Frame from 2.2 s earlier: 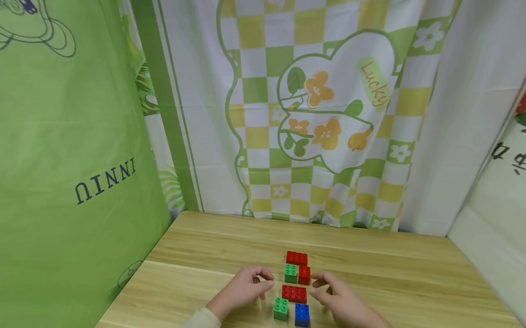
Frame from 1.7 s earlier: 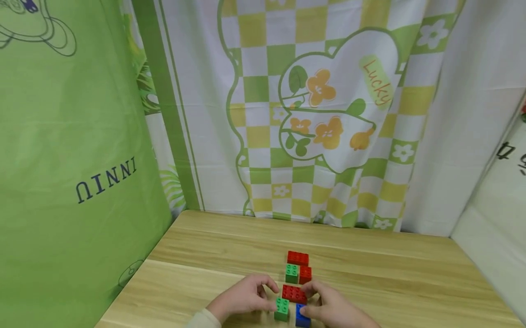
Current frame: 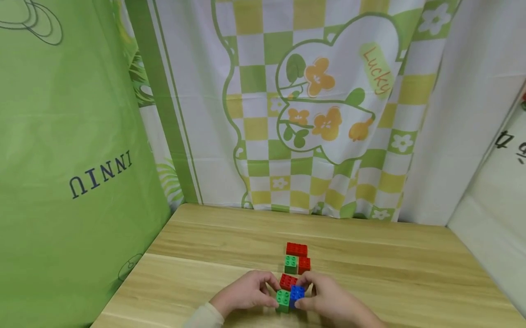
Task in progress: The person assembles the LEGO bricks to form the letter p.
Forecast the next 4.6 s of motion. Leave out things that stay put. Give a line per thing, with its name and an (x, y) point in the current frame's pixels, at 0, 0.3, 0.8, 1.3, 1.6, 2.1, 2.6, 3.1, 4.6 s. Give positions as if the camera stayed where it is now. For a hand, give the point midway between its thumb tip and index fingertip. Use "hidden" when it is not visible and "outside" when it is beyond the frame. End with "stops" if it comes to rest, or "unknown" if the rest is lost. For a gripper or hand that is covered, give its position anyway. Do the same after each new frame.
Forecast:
blue square LEGO brick: (298, 295) (295, 289) (288, 291) (287, 292) stops
right hand: (299, 295) (296, 285) (289, 287) (287, 289) (286, 290) (286, 292) (286, 293) (286, 293) (299, 285)

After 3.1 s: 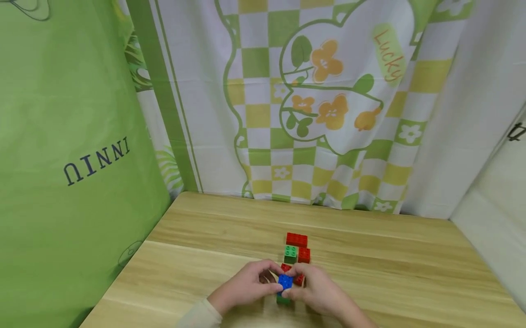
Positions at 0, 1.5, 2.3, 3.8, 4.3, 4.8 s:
left hand: (286, 279) (286, 282) (286, 281) (287, 268) stops
right hand: (286, 284) (299, 277) stops

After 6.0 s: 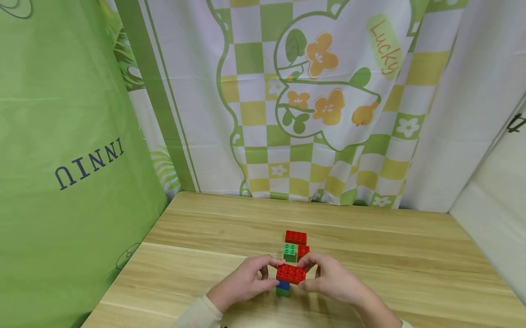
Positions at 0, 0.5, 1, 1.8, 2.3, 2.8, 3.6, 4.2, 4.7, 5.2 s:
red square LEGO brick: (303, 251) (303, 251) (303, 251) (303, 251) (303, 254) (303, 254) (305, 258) (300, 253) (290, 259) (283, 264)
right hand: (301, 276) (301, 276) (303, 274) (308, 248) (307, 250) (307, 253) (308, 253) (306, 248) (296, 257) (290, 261)

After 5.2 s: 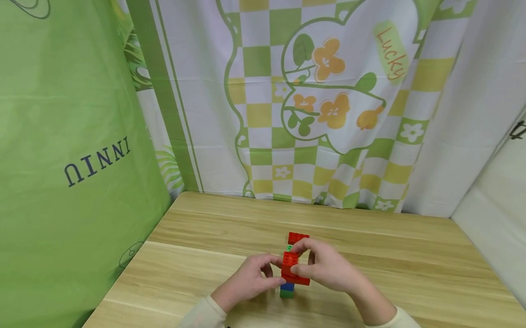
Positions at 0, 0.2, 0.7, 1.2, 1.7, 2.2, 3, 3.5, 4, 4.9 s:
green square LEGO brick: (289, 248) (289, 248) (289, 248) (289, 248) (289, 248) (289, 248) (289, 248) (294, 255) (305, 258) (314, 264)
right hand: (294, 261) (294, 263) (292, 263) (292, 263) (292, 264) (291, 266) (299, 249) (297, 254) (308, 254) (319, 260)

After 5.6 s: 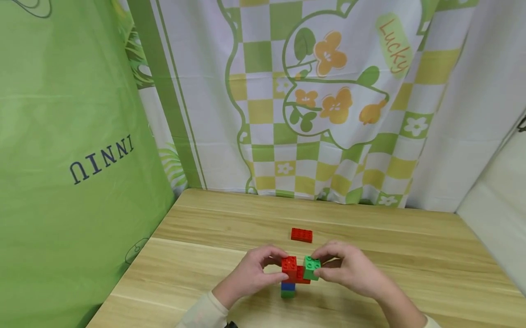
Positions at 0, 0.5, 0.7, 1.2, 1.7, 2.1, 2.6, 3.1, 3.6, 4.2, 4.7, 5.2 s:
long red LEGO brick: (302, 235) (302, 235) (302, 235) (302, 235) (302, 235) (302, 235) (300, 233) (301, 235) (302, 240) (309, 236) (301, 247) (297, 258)
right hand: (315, 264) (313, 267) (313, 267) (318, 257) (316, 237) (310, 230) (308, 231) (308, 235) (310, 241) (317, 237) (310, 248) (307, 260)

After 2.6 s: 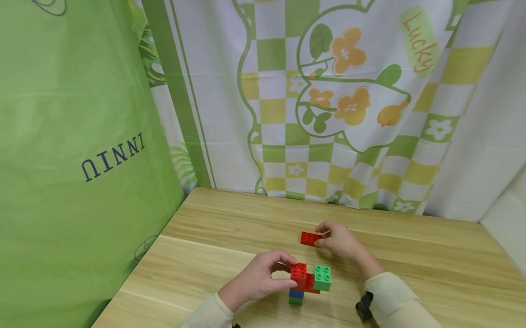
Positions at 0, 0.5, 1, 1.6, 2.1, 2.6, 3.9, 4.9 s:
long red LEGO brick: (311, 240) (312, 241) (313, 246) (321, 243) (314, 256) (309, 268) stops
right hand: (318, 236) (319, 240) (321, 247) (329, 243) (322, 256) (318, 268) stops

